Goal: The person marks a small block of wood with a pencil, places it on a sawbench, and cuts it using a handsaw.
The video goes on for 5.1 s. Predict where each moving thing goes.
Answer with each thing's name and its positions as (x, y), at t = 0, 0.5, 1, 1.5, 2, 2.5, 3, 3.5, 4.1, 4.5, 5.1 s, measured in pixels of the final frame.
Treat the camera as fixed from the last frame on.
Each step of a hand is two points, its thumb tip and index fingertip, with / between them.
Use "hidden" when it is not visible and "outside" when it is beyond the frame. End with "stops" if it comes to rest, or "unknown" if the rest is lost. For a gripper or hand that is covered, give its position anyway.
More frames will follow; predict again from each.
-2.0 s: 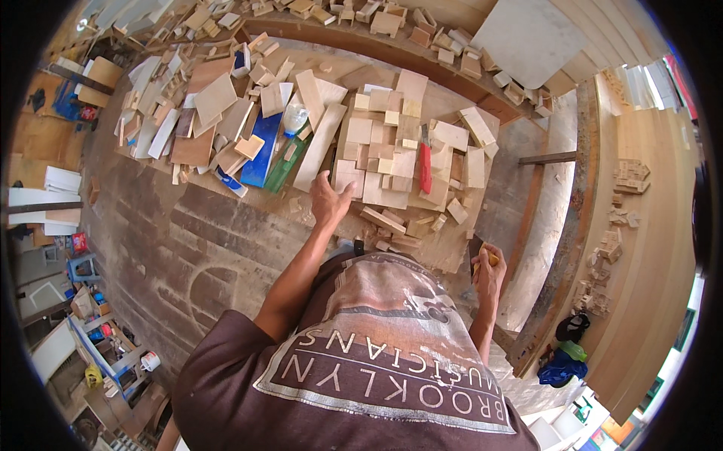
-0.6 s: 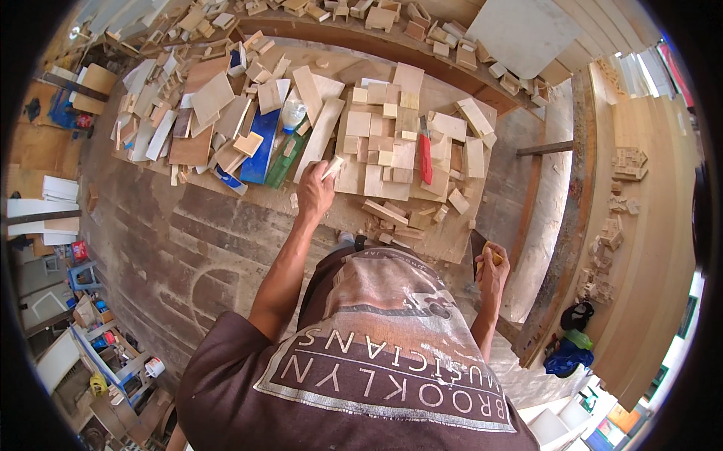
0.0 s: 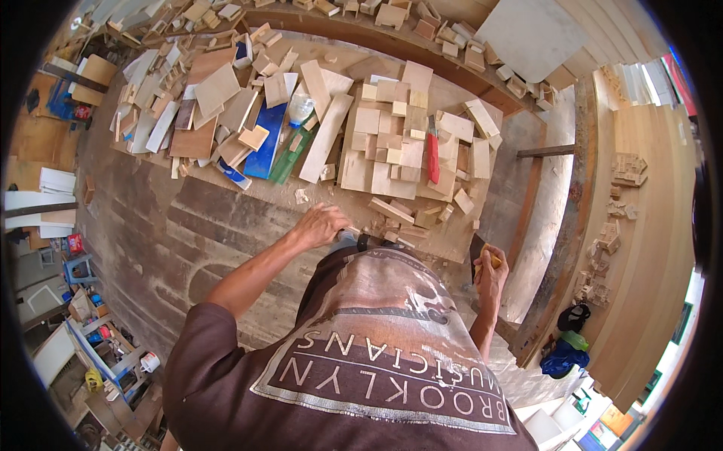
notched plywood piece: (348, 229) (350, 181) (354, 182) (348, 169) (335, 184) (354, 174) (331, 174) (329, 186) (336, 188) (329, 206) (339, 216)
handsaw with yellow handle: (481, 251) (477, 251) (495, 234) (485, 236) (484, 240) (482, 242) (505, 202) (460, 155) (462, 145) (462, 157) (462, 157)
red utility knife: (433, 154) (433, 154) (433, 154) (433, 154) (433, 154) (433, 154) (433, 154) (433, 154) (433, 154) (433, 145) (358, 250)
left hand: (339, 215)/(349, 218) (338, 197)/(360, 172) (334, 208)/(362, 179) (328, 201)/(350, 163) (336, 184)/(338, 163) (361, 192)/(342, 153) (296, 158)/(344, 157) (330, 183)/(335, 172) (335, 189)/(326, 170) (327, 201)/(323, 189) (336, 200)/(332, 202)
right hand: (487, 250)/(485, 247) (484, 252)/(483, 249) (486, 247)/(489, 242) (481, 250)/(481, 243) (480, 255)/(481, 248) (479, 254)/(480, 249) (475, 245)/(476, 230) (449, 215)/(439, 194) (438, 186)/(447, 171) (431, 155)/(439, 147) (362, 252)/(363, 256)

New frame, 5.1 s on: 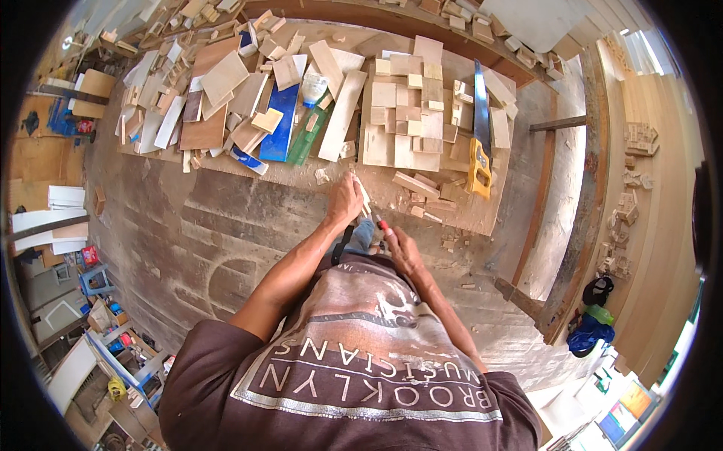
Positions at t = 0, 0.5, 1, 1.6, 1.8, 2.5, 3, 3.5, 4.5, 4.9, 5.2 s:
notched plywood piece: (361, 195) (361, 190) (358, 195) (363, 202) (360, 196) (357, 189) (370, 200) (368, 191) (364, 183) (312, 167) (309, 142)
red utility knife: (384, 228) (377, 221) (378, 221) (398, 192) (385, 214) (388, 211) (401, 196) (386, 205) (388, 217) (344, 109) (327, 109)
left hand: (356, 178)/(353, 181) (355, 174)/(352, 174) (355, 174)/(349, 172) (368, 204)/(367, 200) (358, 190)/(359, 196) (358, 191)/(355, 192) (373, 203)/(371, 198) (359, 187)/(360, 185) (362, 186)/(360, 179) (308, 169)/(308, 150) (305, 149)/(300, 140)
right hand: (388, 230)/(388, 234) (380, 220)/(379, 227) (380, 222)/(381, 227) (383, 198)/(384, 200) (382, 214)/(387, 216) (382, 212)/(392, 213) (384, 204)/(384, 202) (387, 211)/(387, 206) (391, 217)/(395, 221) (341, 124)/(352, 111) (338, 115)/(344, 106)

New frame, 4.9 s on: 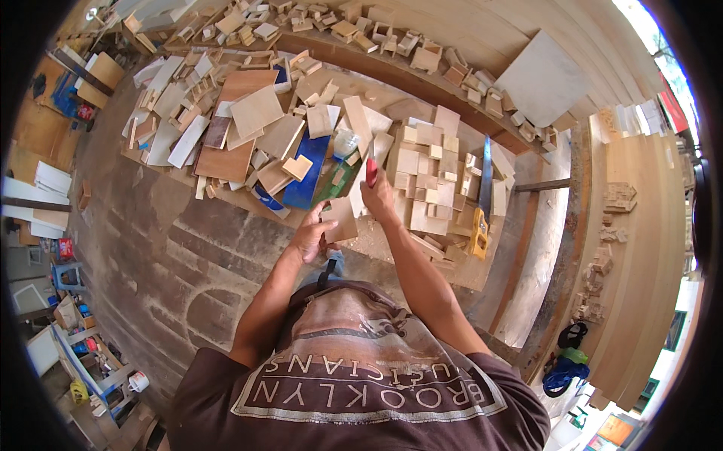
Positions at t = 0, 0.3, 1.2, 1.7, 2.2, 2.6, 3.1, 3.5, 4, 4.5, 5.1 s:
notched plywood piece: (339, 220) (338, 196) (426, 239) (436, 253) (434, 251) (438, 251) (436, 253) (429, 245) (397, 211) stops
left hand: (336, 222)/(335, 202) (335, 202)/(329, 191) (399, 222)/(396, 196) (401, 233)/(404, 205) (395, 219)/(394, 196) (401, 199)/(399, 196) (398, 198)/(395, 198) (374, 194)/(371, 194) (387, 226)/(387, 198) stops
right hand: (364, 181)/(375, 169) (364, 173)/(370, 164) (429, 240)/(429, 241) (439, 254)/(438, 253) (437, 252)/(436, 253) (440, 253)/(440, 253) (439, 255)/(438, 255) (433, 250)/(433, 245) (402, 220)/(411, 208) (397, 226)/(409, 206) (403, 227)/(404, 205)

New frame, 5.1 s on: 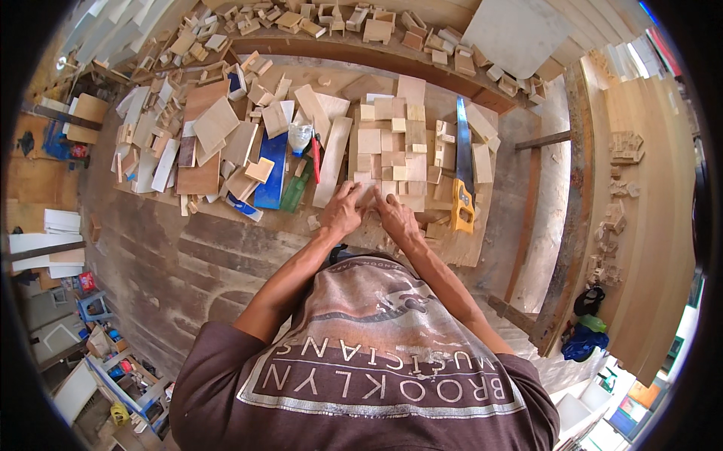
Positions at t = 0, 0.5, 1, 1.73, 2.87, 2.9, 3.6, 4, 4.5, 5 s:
left hand: (364, 207)/(361, 185) (366, 208)/(371, 194) (360, 205)/(373, 193) (365, 209)/(376, 191) (359, 211)/(365, 182) (359, 212)/(367, 184) (364, 208)/(378, 186) (361, 206)/(369, 173) (361, 207)/(376, 187) (361, 208)/(378, 191)
right hand: (380, 209)/(377, 186) (410, 223)/(410, 210) (417, 247)/(417, 238) (411, 239)/(412, 230) (387, 217)/(382, 194) stops

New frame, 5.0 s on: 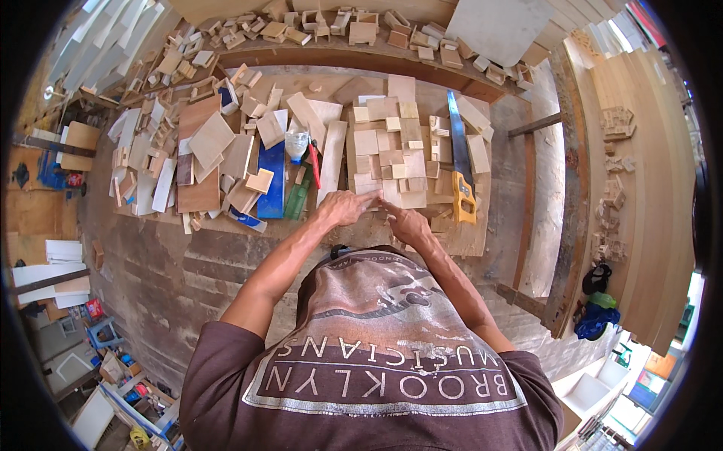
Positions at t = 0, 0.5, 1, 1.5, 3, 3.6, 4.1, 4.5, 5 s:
left hand: (363, 209)/(378, 191) (359, 204)/(356, 188) (366, 194)/(351, 194) (367, 193)/(349, 195) (370, 193)/(356, 184) (372, 207)/(370, 184) (371, 211)/(368, 184) (364, 214)/(358, 188) (366, 210)/(364, 189)
right hand: (390, 220)/(382, 199) (390, 221)/(382, 199) (390, 218)/(380, 198) (397, 218)/(388, 202) (402, 217)/(394, 203) stops

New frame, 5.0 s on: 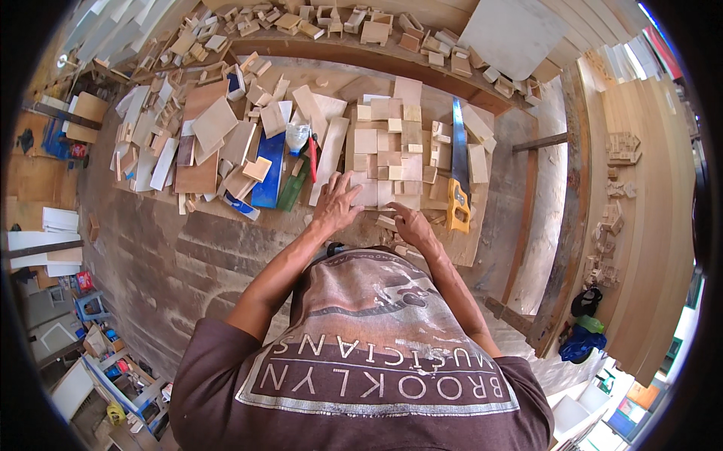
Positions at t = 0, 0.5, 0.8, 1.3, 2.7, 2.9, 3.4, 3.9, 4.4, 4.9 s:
red utility knife: (313, 157) (313, 157) (313, 157) (313, 157) (313, 157) (313, 157) (313, 157) (313, 157) (313, 159) (306, 181)
pale rectangular block: (478, 163) (478, 163) (478, 163) (478, 163) (489, 175) (491, 179) (479, 166) (483, 163) (474, 153) (476, 165)
left hand: (360, 209)/(359, 187) (360, 210)/(359, 188) (361, 208)/(361, 187) (360, 209)/(359, 187) (358, 210)/(351, 188) (358, 209)/(351, 188) (360, 205)/(356, 188) (358, 201)/(349, 181) (330, 202)/(314, 188) (314, 228)/(300, 210)
right hand: (399, 217)/(390, 205) (398, 216)/(390, 204) (396, 215)/(389, 204) (430, 201)/(429, 191) (496, 178)/(483, 172) (494, 177)/(483, 176) (476, 167)/(486, 175) (477, 160)/(494, 158) (463, 146)/(480, 139) (373, 142)/(378, 128)

